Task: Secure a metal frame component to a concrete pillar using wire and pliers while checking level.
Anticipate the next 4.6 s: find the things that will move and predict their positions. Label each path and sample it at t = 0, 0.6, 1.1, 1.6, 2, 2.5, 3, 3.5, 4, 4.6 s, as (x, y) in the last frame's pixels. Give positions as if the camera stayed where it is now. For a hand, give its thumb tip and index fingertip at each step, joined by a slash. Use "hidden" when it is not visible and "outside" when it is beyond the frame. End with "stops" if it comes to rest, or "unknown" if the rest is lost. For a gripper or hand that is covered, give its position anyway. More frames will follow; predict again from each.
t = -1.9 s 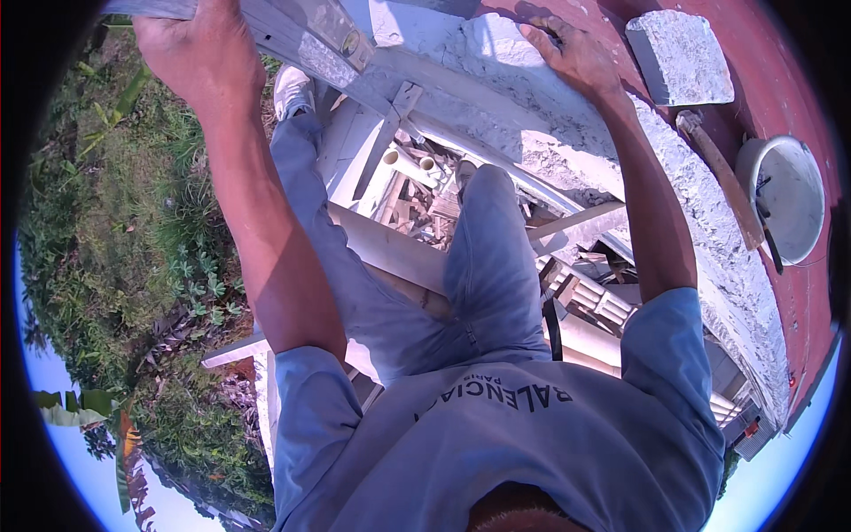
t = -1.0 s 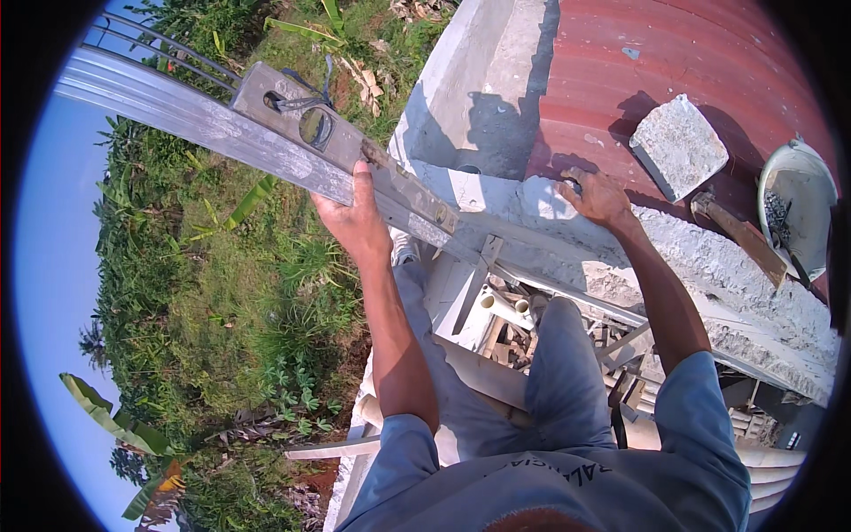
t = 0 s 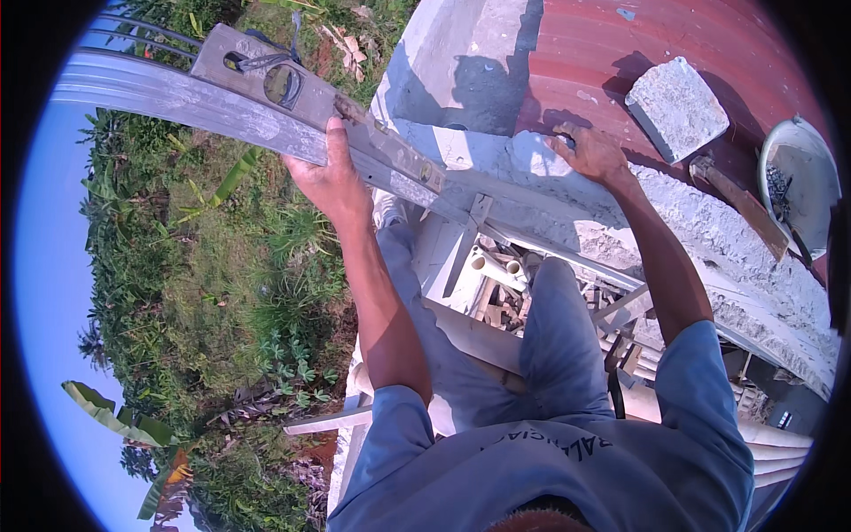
grey metal spirit level: (326, 109) (341, 116) (336, 115) (338, 114) (330, 108) (326, 107) (326, 107) (326, 107) (331, 112) (339, 114)
long silver metal channel: (255, 124) (297, 135) (289, 135) (288, 132) (279, 127) (255, 123) (255, 123) (255, 123) (278, 130) (289, 131)

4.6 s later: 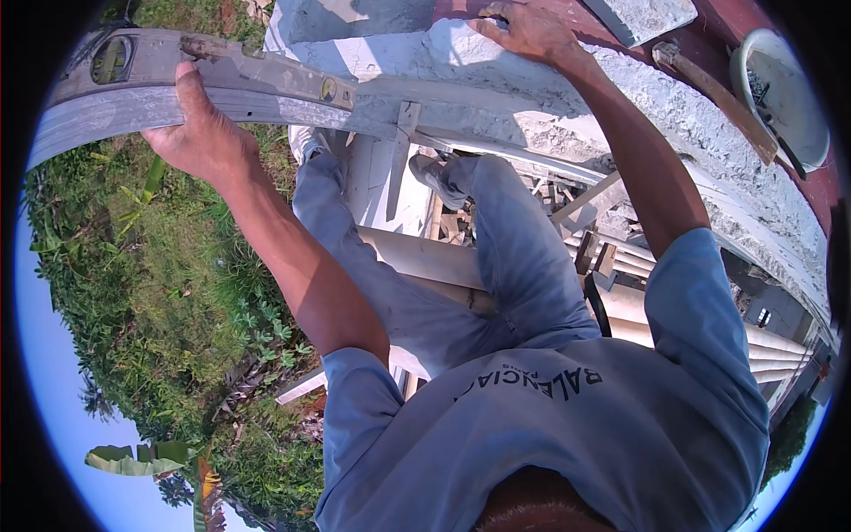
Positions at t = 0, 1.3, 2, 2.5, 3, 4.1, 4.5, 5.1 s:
long silver metal channel: (146, 108) hidden hidden (152, 103) (108, 126) stops
right hand: (487, 21)/(473, 13) (491, 30)/(479, 16) (484, 27)/(472, 14) (475, 28)/(491, 17) (480, 32)/(489, 24) unknown

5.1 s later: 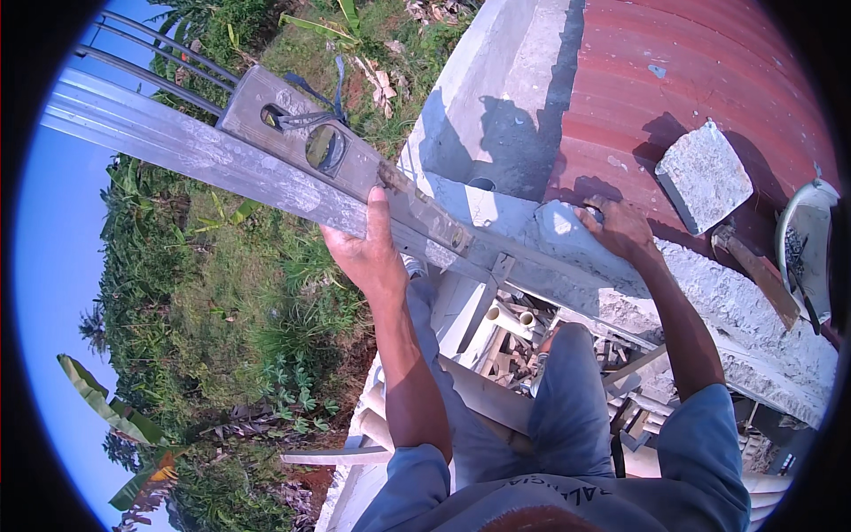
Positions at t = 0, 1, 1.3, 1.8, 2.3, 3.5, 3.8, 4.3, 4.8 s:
grey metal spirit level: (364, 169) (363, 171) (364, 171) (363, 172) (363, 172) (352, 175) (364, 176) (419, 203) (429, 216)
long silver metal channel: (273, 181) (271, 183) (272, 184) (271, 184) (272, 185) (283, 189) (327, 197) (386, 219) (385, 225)
left hand: (375, 193)/(347, 185) (374, 194)/(348, 187) (375, 194)/(347, 186) (375, 194)/(348, 187) (374, 194)/(347, 187) (358, 189)/(336, 181) (349, 179)/(330, 174) (369, 199)/(355, 178) (351, 184)/(336, 169)

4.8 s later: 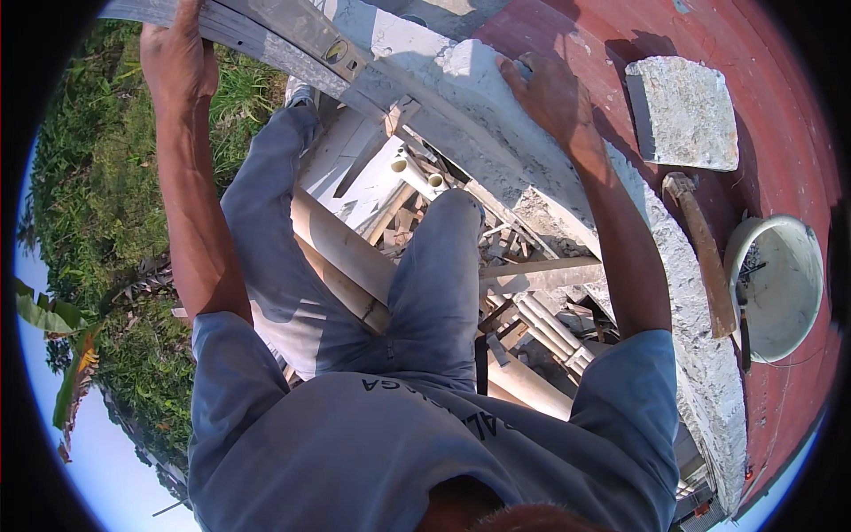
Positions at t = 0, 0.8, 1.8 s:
grey metal spirit level: (293, 20) outside outside
long silver metal channel: (233, 29) (175, 2) (166, 8)

